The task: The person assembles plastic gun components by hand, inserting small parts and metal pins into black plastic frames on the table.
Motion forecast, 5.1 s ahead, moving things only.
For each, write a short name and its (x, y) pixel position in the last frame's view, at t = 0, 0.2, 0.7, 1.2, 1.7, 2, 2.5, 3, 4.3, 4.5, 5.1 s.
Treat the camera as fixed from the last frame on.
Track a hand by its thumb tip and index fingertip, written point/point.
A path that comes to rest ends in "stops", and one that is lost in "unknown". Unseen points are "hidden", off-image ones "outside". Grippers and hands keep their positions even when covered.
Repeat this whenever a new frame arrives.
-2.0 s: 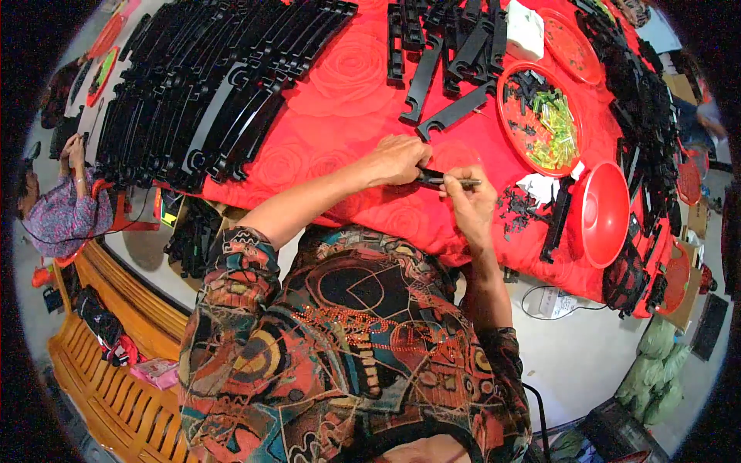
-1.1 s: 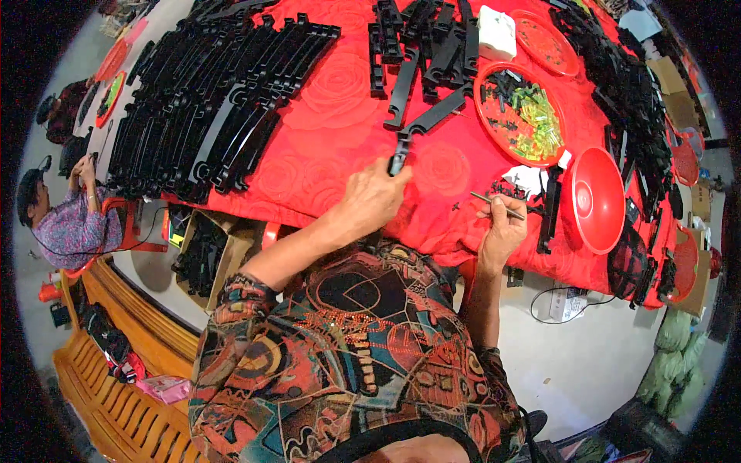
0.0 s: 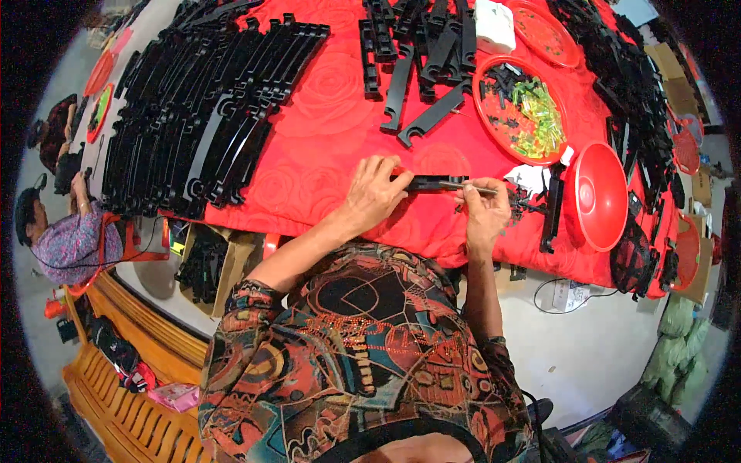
black plastic frame: (417, 183) (417, 183) (418, 183) (415, 182) (402, 188) (330, 152) (279, 50) (280, 57) stops
black plastic frame: (397, 89) (397, 89) (397, 89) (397, 89) (397, 89) (397, 89) (397, 89) (397, 89) (425, 176) (421, 181) (409, 183)
thin metal tool: (471, 188) (462, 186) (455, 184) (450, 181) (465, 183) (460, 184) (451, 200) (445, 201) (533, 173) (543, 158) (462, 190)
left hand: (402, 194)/(404, 177) (407, 195)/(414, 182) (406, 193)/(415, 184) (406, 191)/(411, 183) (396, 197)/(404, 186) (337, 162)/(340, 150) (276, 64)/(275, 61) (363, 76)/(347, 72) (393, 188)/(404, 169) (395, 195)/(403, 175) (385, 196)/(385, 171)
right hand: (468, 184)/(476, 180) (459, 182)/(467, 179) (453, 179)/(460, 179) (447, 176)/(456, 178) (467, 177)/(474, 178) (469, 179)/(474, 180) (454, 192)/(461, 194) (449, 192)/(455, 196) (528, 167)/(522, 171) (533, 154)/(533, 158) (448, 184)/(449, 187)

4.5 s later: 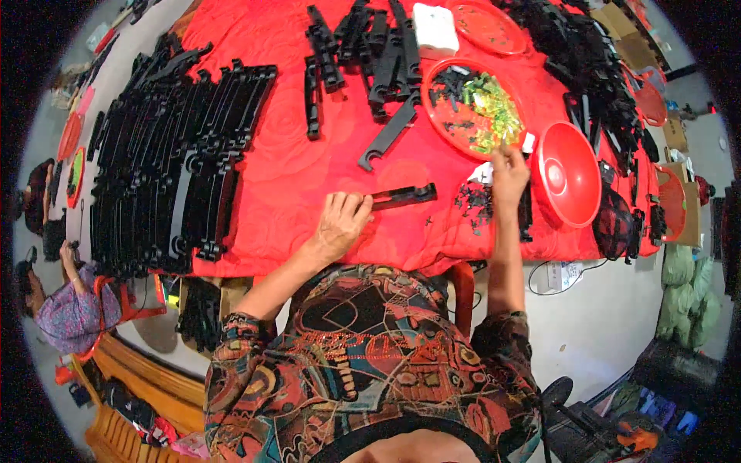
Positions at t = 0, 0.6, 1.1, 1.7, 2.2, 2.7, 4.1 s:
black plastic frame: (388, 200) (378, 204) (381, 204) (381, 192) (433, 149) (448, 164) (408, 181)
thin metal tool: (506, 152) (431, 200) (435, 200) (432, 183) (464, 185) (465, 194) (430, 210)
left hand: (368, 216)/(371, 196) (359, 219)/(354, 195) (359, 219)/(354, 202) (357, 182)/(340, 193) (319, 171)/(319, 175) (393, 174)/(398, 161) outside
right hand: (496, 149)/(496, 153) (417, 197)/(418, 199) (425, 199)/(429, 185) (419, 193)/(429, 175) (448, 184)/(451, 173) (459, 195)/(451, 204) (421, 209)/(413, 215)

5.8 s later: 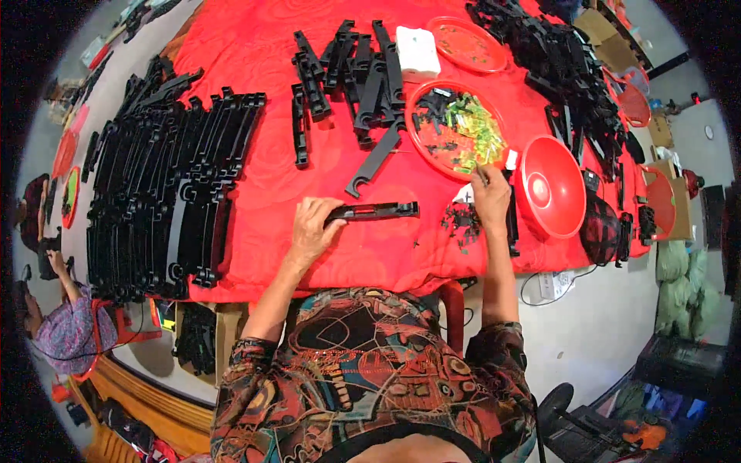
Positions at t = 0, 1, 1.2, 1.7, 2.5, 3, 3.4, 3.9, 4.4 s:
black plastic frame: (367, 212) (369, 214) (368, 214) (371, 222) (370, 222) (372, 222) (367, 233) stops
thin metal tool: (482, 175) (450, 129) (455, 132) (464, 149) (470, 127) (463, 122) (409, 216) (380, 231) (395, 230)
small yellow plastic insert: hidden hidden hidden hidden hidden hidden (398, 208) (369, 228) (369, 230)
left hand: (344, 222)/(340, 203) (347, 224)/(343, 204) (345, 224)/(342, 205) (347, 231)/(344, 213) (347, 231)/(343, 213) (350, 230)/(346, 212) (349, 242)/(342, 221) (357, 246)/(356, 230) (354, 245)/(356, 231)
right hand: (473, 175)/(476, 171) (443, 134)/(451, 136) (445, 139)/(454, 145) (454, 151)/(460, 152) (454, 129)/(461, 132) (455, 123)/(467, 123) (399, 213)/(399, 204) (377, 231)/(380, 227) (382, 230)/(386, 226)

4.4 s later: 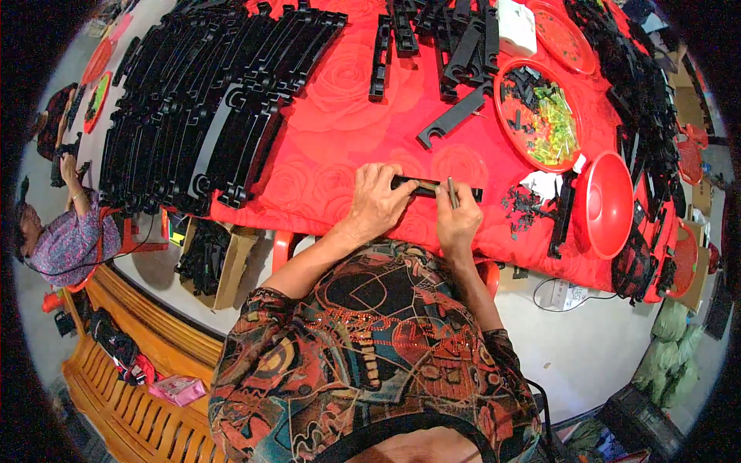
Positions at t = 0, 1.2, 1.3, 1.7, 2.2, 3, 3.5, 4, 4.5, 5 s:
thin metal tool: (453, 193) (427, 193) (425, 194) (421, 196) (527, 135) (535, 121) (478, 179) (455, 184) (457, 179) (452, 177)
small black plastic strip: hidden hidden hidden hidden hidden (526, 111) (457, 172) (430, 180) stops
left hand: (406, 197)/(414, 182) (405, 192)/(413, 183) (402, 192)/(414, 183) (400, 193)/(413, 186) (403, 192)/(410, 187) (407, 195)/(415, 187) (407, 190)/(413, 184) (405, 189)/(409, 185) (410, 180)/(410, 171) (412, 182)/(407, 176)
right hand: (439, 189)/(445, 186) (428, 200)/(430, 182) (428, 200)/(430, 181) (424, 206)/(428, 184) (518, 132)/(523, 132) (523, 121)/(529, 129) (466, 179)/(469, 183) (445, 186)/(446, 190) (447, 183)/(447, 184) (439, 180)/(440, 180)

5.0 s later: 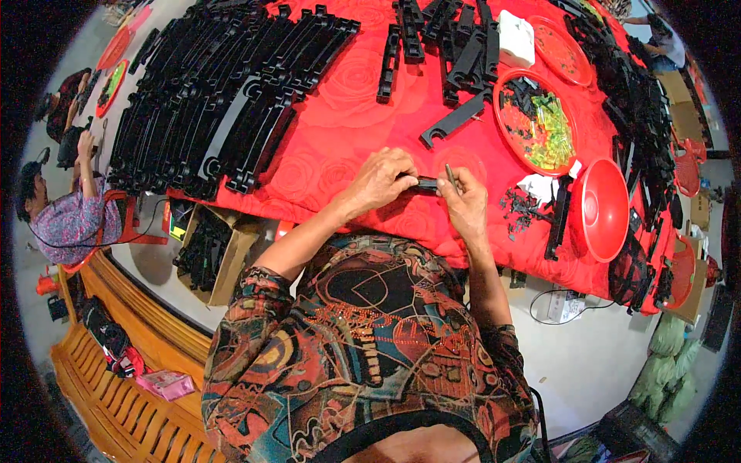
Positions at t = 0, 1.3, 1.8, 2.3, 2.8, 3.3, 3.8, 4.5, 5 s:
thin metal tool: (453, 178) (458, 180) (451, 176) (451, 176) (448, 179) (446, 176) (444, 176) (467, 181) (481, 185)
left hand: (414, 182)/(410, 176) (398, 180)/(394, 176) (400, 180)/(397, 176) (406, 194)/(413, 180) (403, 193)/(417, 184) (406, 194)/(414, 186) stops
right hand: (440, 181)/(441, 181) (444, 183)/(455, 195) (435, 179)/(450, 193) (436, 179)/(450, 189) (433, 185)/(448, 191) (433, 184)/(448, 190) (429, 186)/(447, 189) (451, 180)/(462, 190) (489, 175)/(475, 173)

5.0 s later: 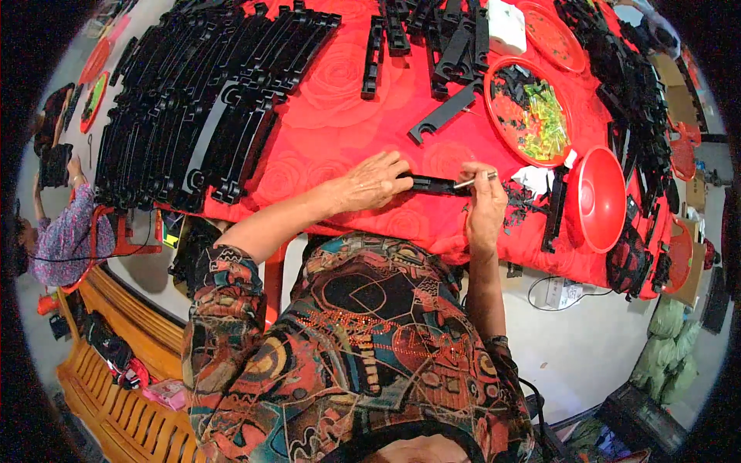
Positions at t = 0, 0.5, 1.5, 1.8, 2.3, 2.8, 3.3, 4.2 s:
thin metal tool: (474, 179) (434, 179) (422, 178) (459, 180) (462, 189) (456, 185) stops
left hand: (396, 189)/(402, 184) (393, 189)/(396, 182) (394, 190)/(402, 182) (399, 192)/(399, 180) (406, 192)/(412, 182) (410, 190)/(419, 181) (411, 191)/(419, 183) (412, 190)/(413, 185)
right hand: (482, 169)/(467, 167) (433, 178)/(435, 176) (414, 179)/(416, 177) (451, 179)/(452, 173) (458, 185)/(459, 182) (454, 182)/(455, 180) stops

